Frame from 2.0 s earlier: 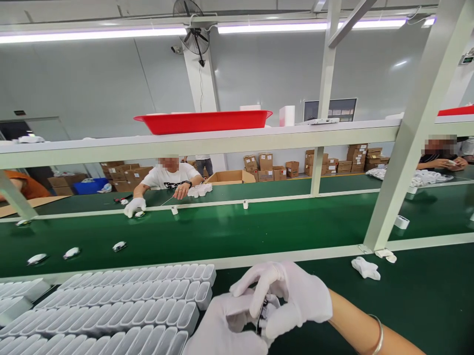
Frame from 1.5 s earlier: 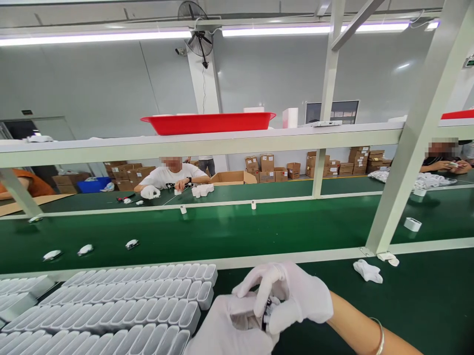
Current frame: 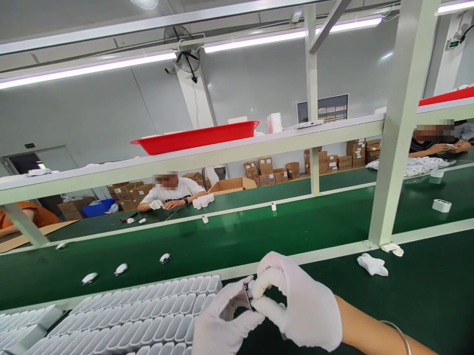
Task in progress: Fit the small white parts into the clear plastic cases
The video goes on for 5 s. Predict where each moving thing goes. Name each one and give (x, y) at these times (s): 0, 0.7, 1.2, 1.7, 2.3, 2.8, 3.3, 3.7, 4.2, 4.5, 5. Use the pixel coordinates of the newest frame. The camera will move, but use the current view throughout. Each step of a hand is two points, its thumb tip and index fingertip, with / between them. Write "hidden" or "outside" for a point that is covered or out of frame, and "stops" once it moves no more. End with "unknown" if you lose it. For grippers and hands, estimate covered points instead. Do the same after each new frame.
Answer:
small white part with circuit board: (250, 292) (239, 289) (240, 295) (240, 295) (240, 291) (234, 289) (240, 295) (241, 295) (241, 293) (244, 283) (248, 270)
left hand: (266, 304)/(257, 285) (240, 294)/(234, 281) (240, 301)/(236, 283) (238, 304)/(236, 285) (242, 301)/(235, 283) (241, 293)/(228, 280) (242, 306)/(233, 284) stops
right hand: (258, 299)/(259, 304) (253, 299)/(246, 298) (250, 305)/(249, 303) (251, 300)/(253, 305) (252, 297)/(251, 310) (251, 308)/(249, 291) (251, 307)/(241, 293) (251, 311)/(241, 296) (251, 314)/(237, 296) (252, 288)/(253, 243) (246, 296)/(238, 270)

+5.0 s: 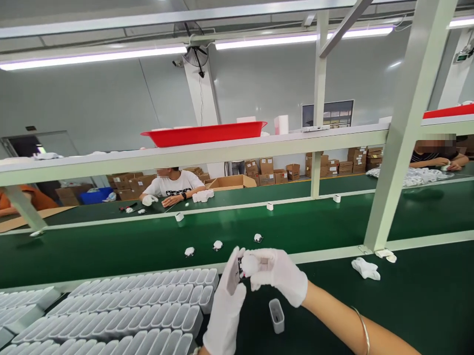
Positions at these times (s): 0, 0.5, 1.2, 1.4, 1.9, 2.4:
white plastic case: (276, 316) (277, 309) (274, 313) (275, 315) (280, 327) (286, 328)
small white part with circuit board: (247, 265) (291, 294) (289, 312) (289, 314) (289, 328) (287, 328)
left hand: (244, 275)/(236, 248) (279, 320)/(278, 299) (274, 319)/(277, 299) (274, 321)/(278, 300) (285, 341)/(288, 314) (294, 353)/(295, 320)
right hand: (246, 289)/(238, 264) (297, 306)/(286, 280) (296, 324)/(285, 308) (296, 326)/(287, 318) outside/(271, 290) (281, 340)/(268, 308)

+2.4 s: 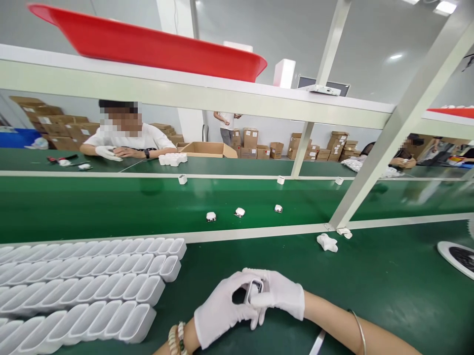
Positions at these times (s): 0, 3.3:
white plastic case: (253, 293) (376, 200)
left hand: (258, 312)/(263, 285) (245, 271)/(238, 272)

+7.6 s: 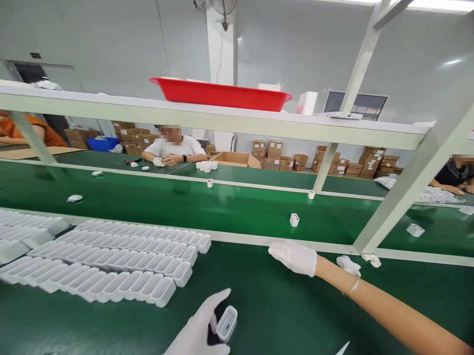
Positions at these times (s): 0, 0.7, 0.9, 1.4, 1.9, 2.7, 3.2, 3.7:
small white part with circuit board: (270, 272) (246, 311) (243, 313) (240, 317) (242, 323) (246, 339) (248, 339) (243, 341)
white plastic case: hidden (229, 320) (227, 321) (226, 320) (226, 322) (239, 337) stops
right hand: (275, 255)/(271, 260) (249, 332)/(246, 298) (246, 335)/(245, 300) (247, 335)/(243, 306) (251, 337)/(249, 341) outside/(227, 305) outside/(227, 331) outside/(233, 308)

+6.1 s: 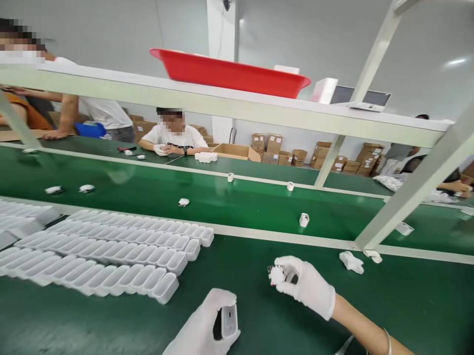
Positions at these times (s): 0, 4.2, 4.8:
white plastic case: (230, 320) (287, 216) (287, 216)
white plastic case: (166, 288) (232, 277) (233, 282)
small white part with circuit board: (183, 202) (251, 245) (248, 280)
left hand: (230, 330)/(231, 305) (233, 284)/(235, 267) (227, 285)/(238, 267)
right hand: (274, 286)/(273, 267) (248, 265)/(247, 251) (251, 294)/(250, 290)

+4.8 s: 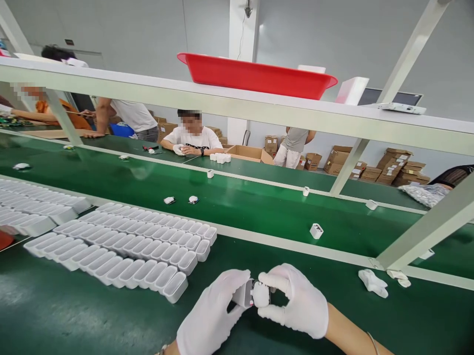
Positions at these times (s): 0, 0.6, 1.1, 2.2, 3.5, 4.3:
white plastic case: (243, 294) (241, 296) (246, 300) (265, 308) (277, 216) (277, 216)
small white part with circuit board: (260, 294) (259, 296) (259, 298) (254, 303) hidden hidden
white plastic case: (188, 262) (188, 262) (188, 262) (188, 262) (227, 267) (235, 277)
small white part with circuit board: (193, 199) (193, 199) (193, 199) (193, 199) hidden (253, 235)
left hand: (236, 295)/(249, 277) (236, 296)/(250, 280) (238, 303)/(252, 284) (252, 317)/(251, 283) (218, 274)/(227, 267) (234, 287)/(237, 264)
right hand: (261, 308)/(260, 304) (262, 308)/(265, 306) (259, 310)/(264, 309) (248, 328)/(239, 285) unknown

